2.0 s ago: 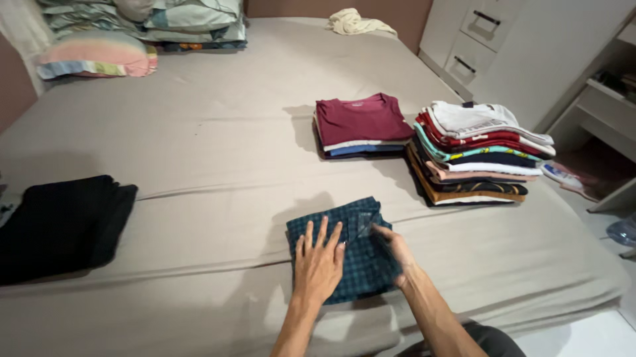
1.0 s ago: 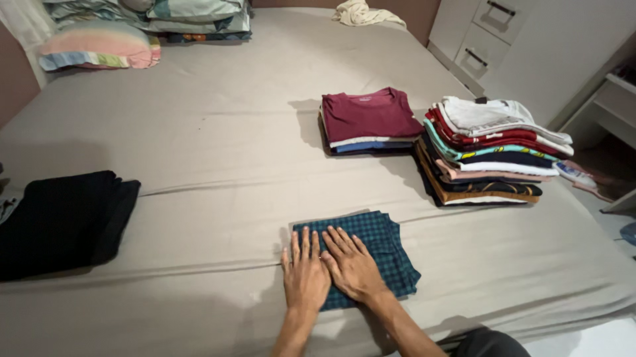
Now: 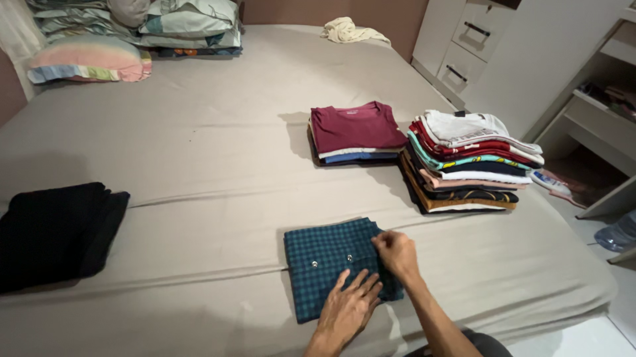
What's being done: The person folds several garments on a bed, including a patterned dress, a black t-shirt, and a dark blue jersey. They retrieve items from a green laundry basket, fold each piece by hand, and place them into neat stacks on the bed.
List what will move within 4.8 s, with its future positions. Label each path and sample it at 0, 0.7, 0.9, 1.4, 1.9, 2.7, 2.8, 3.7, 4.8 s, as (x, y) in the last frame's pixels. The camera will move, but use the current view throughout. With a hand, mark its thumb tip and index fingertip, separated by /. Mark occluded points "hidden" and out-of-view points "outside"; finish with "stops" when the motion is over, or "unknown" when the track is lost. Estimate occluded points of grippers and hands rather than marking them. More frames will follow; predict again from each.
teal plaid button shirt: (340, 269) (339, 267) (333, 274) (338, 271) (372, 247) (390, 202) (387, 199) (375, 183) (376, 217)
left hand: (378, 300)/(379, 284) (334, 269)/(319, 241) (317, 257)/(298, 236) (382, 301)/(375, 263) (373, 249)/(375, 239) (355, 173)/(357, 181) (356, 171)/(352, 178) (370, 198)/(355, 181) (271, 277)/(256, 254)
right hand: (376, 238)/(380, 240) (347, 261)/(351, 236) (358, 257)/(365, 232) (400, 239)/(393, 234) (386, 257)/(378, 236) (409, 173)/(413, 171) (404, 173)/(409, 170) (378, 198)/(385, 181) (305, 273)/(315, 246)

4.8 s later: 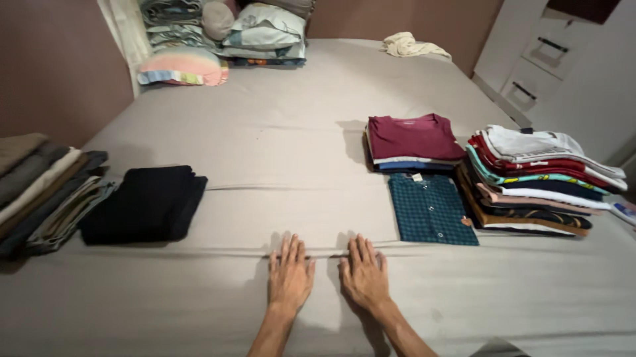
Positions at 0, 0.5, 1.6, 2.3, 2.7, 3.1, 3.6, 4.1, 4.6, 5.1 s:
diamond-patterned pastel dress: hidden hidden hidden outside outside outside outside outside outside (296, 240)
left hand: (313, 262)/(300, 241) (284, 270)/(274, 249) outside unknown
right hand: (343, 263)/(354, 239) (319, 269)/(330, 244) outside outside outside outside unknown

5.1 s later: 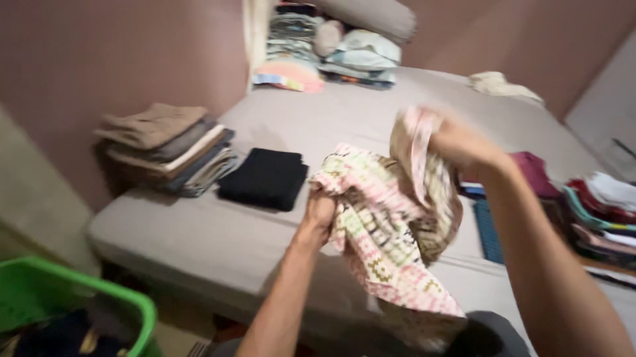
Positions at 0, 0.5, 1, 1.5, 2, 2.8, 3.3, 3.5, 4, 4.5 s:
folded black clothes: (264, 178) (264, 178) (264, 178) (261, 161) (259, 165) (272, 134) (269, 138) stops
diamond-patterned pastel dress: (388, 223) (406, 261) (390, 282) (412, 247) (412, 247) hidden hidden hidden (387, 269) (385, 276)
left hand: (342, 181)/(351, 175) (388, 214)/(383, 191) (347, 221)/(351, 222) (263, 173)/(259, 168) (250, 169)/(219, 177) (259, 136)/(249, 141) (261, 146)/(248, 149) (269, 163)/(261, 165) (319, 223)/(319, 212) (365, 205)/(360, 201)
right hand: (408, 124)/(402, 129) (464, 221)/(458, 204) (397, 244)/(401, 223) (297, 174)/(301, 188) (276, 165)/(280, 181) (286, 132)/(286, 135) (289, 141)/(291, 151) (305, 164)/(304, 171) (360, 201)/(357, 202) (415, 205)/(417, 201)

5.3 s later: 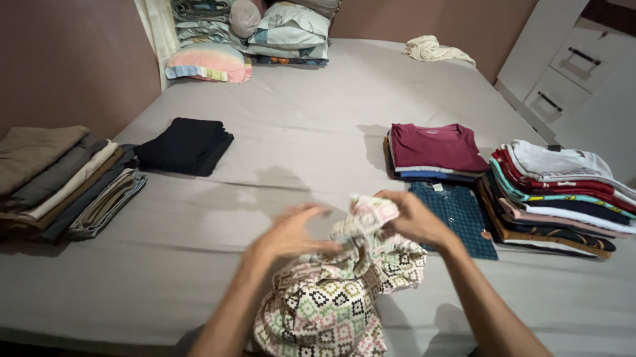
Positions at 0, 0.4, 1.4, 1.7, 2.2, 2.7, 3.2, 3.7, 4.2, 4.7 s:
diamond-patterned pastel dress: (333, 288) (328, 270) (326, 299) (320, 306) (324, 179) (315, 168) (321, 196) (321, 188) (295, 200) (296, 214)
left hand: (340, 255)/(332, 211) (304, 175)/(312, 173) (325, 301)/(305, 240) (309, 312)/(301, 298) (299, 169)/(298, 149) (292, 227)/(295, 219) (312, 255)/(320, 246) (303, 211)/(288, 220) (181, 218)/(171, 230) (298, 226)/(289, 223)
right hand: (380, 228)/(369, 214) (371, 238)/(370, 237) (367, 280)/(376, 240) (358, 302)/(351, 287) (366, 174)/(370, 143) (377, 204)/(373, 200) (351, 236)/(351, 247) (378, 215)/(382, 221) (405, 242)/(399, 252) (376, 217)/(385, 214)

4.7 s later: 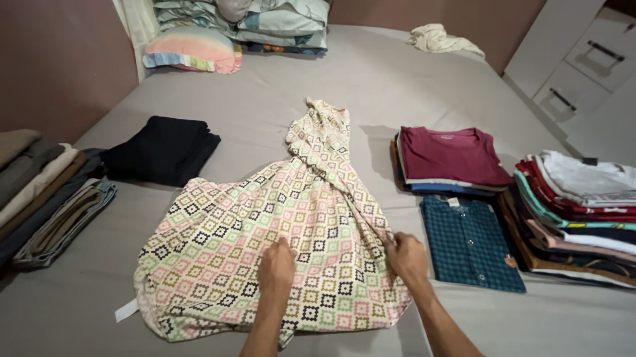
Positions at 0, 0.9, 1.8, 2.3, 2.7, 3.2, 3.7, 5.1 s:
diamond-patterned pastel dress: (293, 238) (308, 258) (305, 265) (301, 268) (301, 267) (298, 259) (309, 285) (382, 282)
left hand: (295, 251)/(285, 246) (314, 222)/(296, 214) (198, 217)/(202, 234) (168, 199)/(180, 207) (200, 244)/(188, 257) (122, 166)/(129, 156) (339, 225)/(348, 218) (305, 323)/(295, 313)
right hand: (387, 241)/(396, 236) (415, 258)/(414, 273) (431, 266)/(430, 285) (462, 253)/(463, 232) (430, 297)/(423, 284) (475, 242)/(466, 236) (390, 244)/(388, 228) (576, 240)/(570, 237)

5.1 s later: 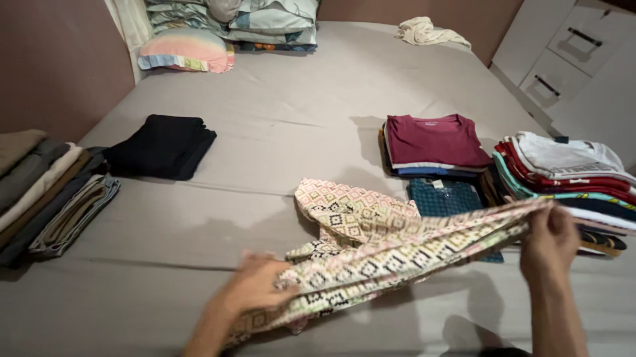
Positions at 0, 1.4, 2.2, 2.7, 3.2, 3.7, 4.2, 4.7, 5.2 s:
diamond-patterned pastel dress: (368, 253) (352, 276) (352, 274) (354, 262) (320, 211) (315, 172) (310, 162) (245, 106) (314, 172)
left hand: (299, 295)/(290, 288) (288, 272)/(287, 253) outside (285, 286)/(285, 273) (192, 110)/(208, 93) (161, 89)/(153, 83) outside outside (92, 2)/outside
right hand: (541, 207)/(537, 204) (500, 226)/(499, 224) (491, 217)/(487, 219) (483, 214)/(480, 215) (506, 133)/(502, 141) (533, 47)/(529, 52) outside outside outside

